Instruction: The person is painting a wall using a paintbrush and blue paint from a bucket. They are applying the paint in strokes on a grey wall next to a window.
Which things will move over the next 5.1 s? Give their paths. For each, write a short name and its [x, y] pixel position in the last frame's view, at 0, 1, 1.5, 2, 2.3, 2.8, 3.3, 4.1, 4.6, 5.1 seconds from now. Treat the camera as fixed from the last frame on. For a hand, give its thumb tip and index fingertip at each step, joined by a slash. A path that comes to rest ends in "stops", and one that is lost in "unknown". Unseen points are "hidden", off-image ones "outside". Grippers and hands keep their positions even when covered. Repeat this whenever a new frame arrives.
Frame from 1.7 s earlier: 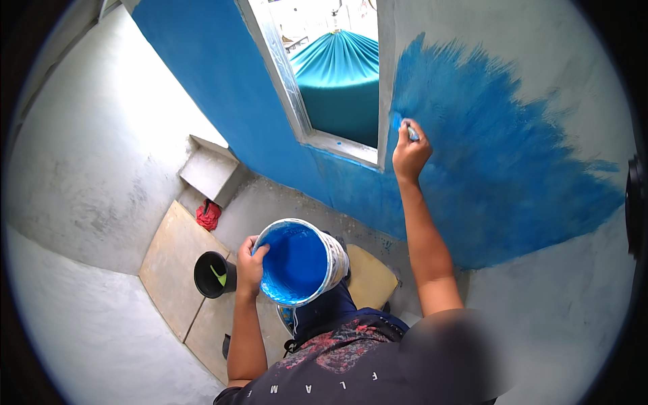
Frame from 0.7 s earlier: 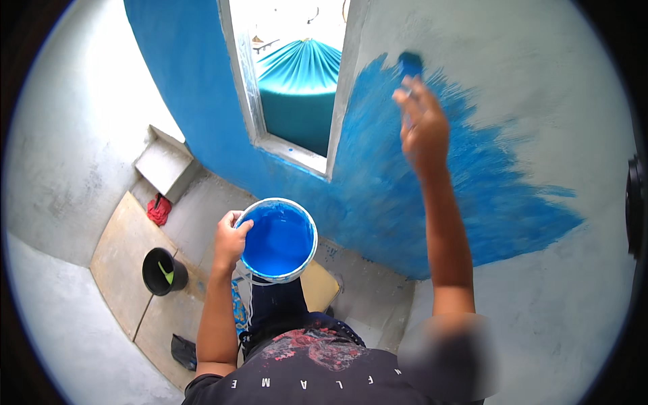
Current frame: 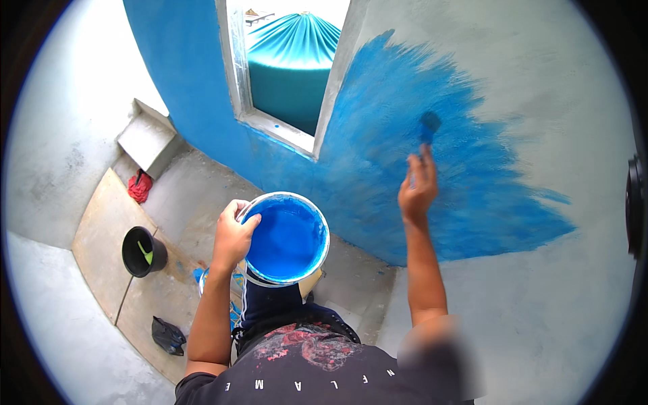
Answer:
white bucket of blue paint: [283, 239] [250, 265] [260, 260] [288, 252] [319, 244] [342, 243] [341, 247] [346, 251] [339, 249] [313, 245]
blue paintbrush: [426, 140] [364, 186] [433, 179] [406, 245] [396, 250] [374, 258] [368, 259] [378, 264] [371, 255] [347, 236]
left hand: [257, 216]/[252, 210] [223, 242]/[220, 237] [235, 236]/[234, 231] [268, 227]/[265, 220] [300, 220]/[296, 211] [325, 219]/[320, 211] [324, 224]/[317, 212] [329, 228]/[324, 217] [319, 228]/[316, 216] [289, 225]/[287, 216]
right hand: [410, 163]/[409, 155] [361, 200]/[357, 193] [420, 196]/[423, 191] [421, 250]/[420, 247] [415, 252]/[414, 250] [376, 259]/[380, 256] [365, 258]/[370, 254] [378, 264]/[382, 261] [372, 265]/[380, 259] [347, 242]/[349, 236]

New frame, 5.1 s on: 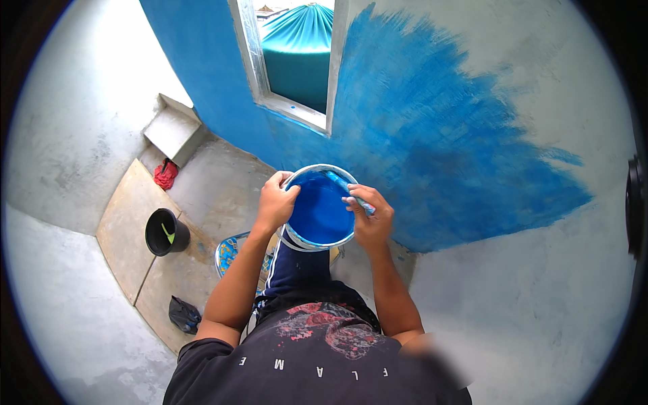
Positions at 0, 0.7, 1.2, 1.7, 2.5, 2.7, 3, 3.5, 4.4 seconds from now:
white bucket of blue paint: [320, 207] [304, 204] [297, 207] [303, 210] [337, 107] [332, 121] [323, 155] [286, 175] [278, 169]
blue paintbrush: [348, 190] [336, 189] [328, 186] [344, 187] [500, 11] [485, 21] [486, 15] [460, 2] outside
left hand: [296, 186]/[296, 179] [282, 186]/[278, 178] [260, 204]/[258, 207] [286, 169]/[301, 180] outside [396, 9]/[368, 33] [348, 98]/[337, 98] [291, 150]/[289, 141] [289, 175]/[293, 162]
right hand: [348, 197]/[351, 191] [335, 197]/[341, 191] [337, 193]/[340, 189] [358, 186]/[369, 191] [502, 33]/[500, 8] [492, 38]/[490, 13] [491, 38]/[487, 17] [469, 30]/[458, 3] outside

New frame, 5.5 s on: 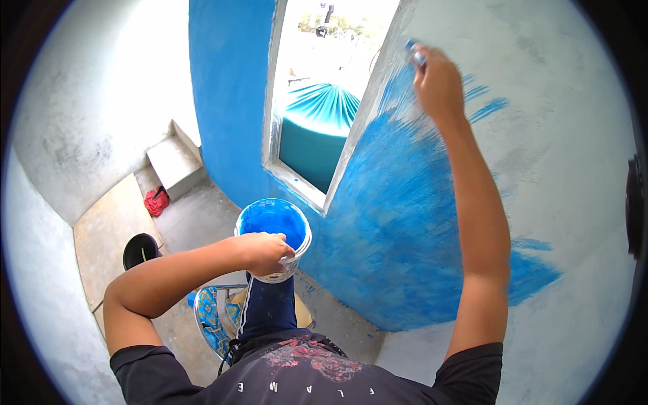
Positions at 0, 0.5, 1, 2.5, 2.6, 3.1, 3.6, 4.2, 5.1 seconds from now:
blue paintbrush: [415, 54] [382, 97] [368, 123] [400, 93] [369, 144] [392, 100] [427, 82] [447, 88] [398, 143]
right hand: [415, 63]/[413, 53] [384, 102]/[382, 94] [374, 124]/[370, 116] [402, 106]/[397, 96] [378, 138]/[373, 131] [390, 120]/[388, 106] [420, 98]/[424, 83] [441, 100]/[445, 85] [400, 144]/[400, 134]

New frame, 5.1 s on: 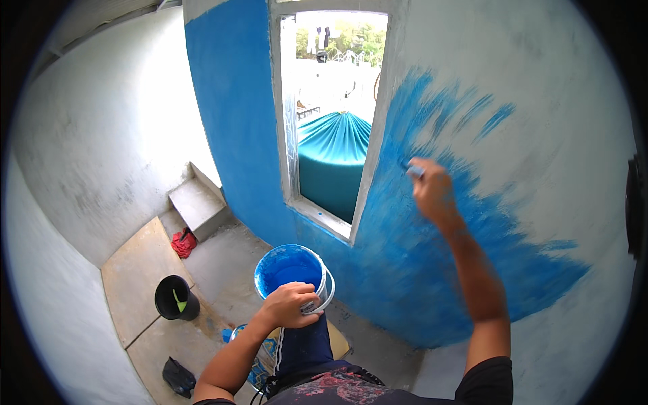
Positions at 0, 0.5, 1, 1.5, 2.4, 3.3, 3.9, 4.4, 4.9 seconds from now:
blue paintbrush: [413, 170] [402, 188] [412, 173] [449, 122] [390, 191] [435, 120] [451, 139] [408, 188] [432, 175]
right hand: [415, 171]/[414, 159] [409, 191]/[401, 180] [412, 193]/[403, 181] [444, 155]/[439, 135] [399, 185]/[391, 174] [436, 128]/[434, 111] [452, 141]/[452, 124] [404, 204]/[402, 192] [419, 193]/[417, 183]

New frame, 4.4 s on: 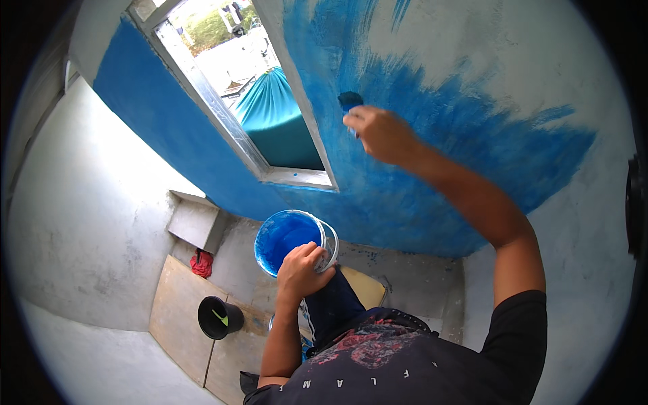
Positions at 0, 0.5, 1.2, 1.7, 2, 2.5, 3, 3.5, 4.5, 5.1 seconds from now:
white bucket of blue paint: [294, 244] [294, 245] [297, 244] [295, 244] [299, 242] [293, 246] [295, 245] [294, 245] [302, 252] [299, 260]
blue paintbrush: [352, 111] [370, 87] [343, 108] [387, 49] [382, 64] [364, 120] [402, 41] outside [312, 227] [305, 242]
left hand: [332, 266]/[323, 257] [336, 264]/[325, 258] [337, 266]/[328, 258] [338, 264]/[329, 257] [342, 266]/[333, 256] [336, 267]/[327, 259] [336, 269]/[329, 259] [338, 267]/[329, 258] [349, 279]/[342, 266] [349, 285]/[342, 277]
right hand: [357, 129]/[348, 119] [366, 112]/[357, 102] [349, 123]/[342, 117] [392, 76]/[383, 63] [380, 70]/[378, 67] [367, 117]/[363, 111] [414, 79]/[399, 68] [452, 3]/outside [317, 228]/[312, 223] [305, 248]/[301, 240]

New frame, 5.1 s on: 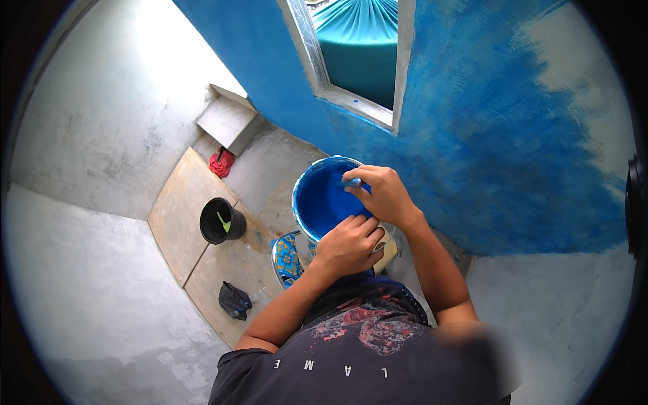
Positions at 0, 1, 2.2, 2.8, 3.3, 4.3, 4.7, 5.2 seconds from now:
white bucket of blue paint: [336, 199] [351, 202] [406, 205] [419, 222] [455, 270] [579, 238] [589, 201] [592, 201]
blue paintbrush: [351, 182] [390, 191] [444, 212] [457, 238] [486, 262] hidden hidden hidden
left hand: [379, 248]/[376, 236] [386, 259]/[385, 242] [404, 259]/[411, 250] [409, 255]/[422, 245] [459, 245]/[478, 250] unknown
right hand: [349, 188]/[347, 177] [393, 194]/[396, 188] [447, 220]/[451, 214] [473, 246]/[474, 241] [498, 257]/[497, 254] unknown

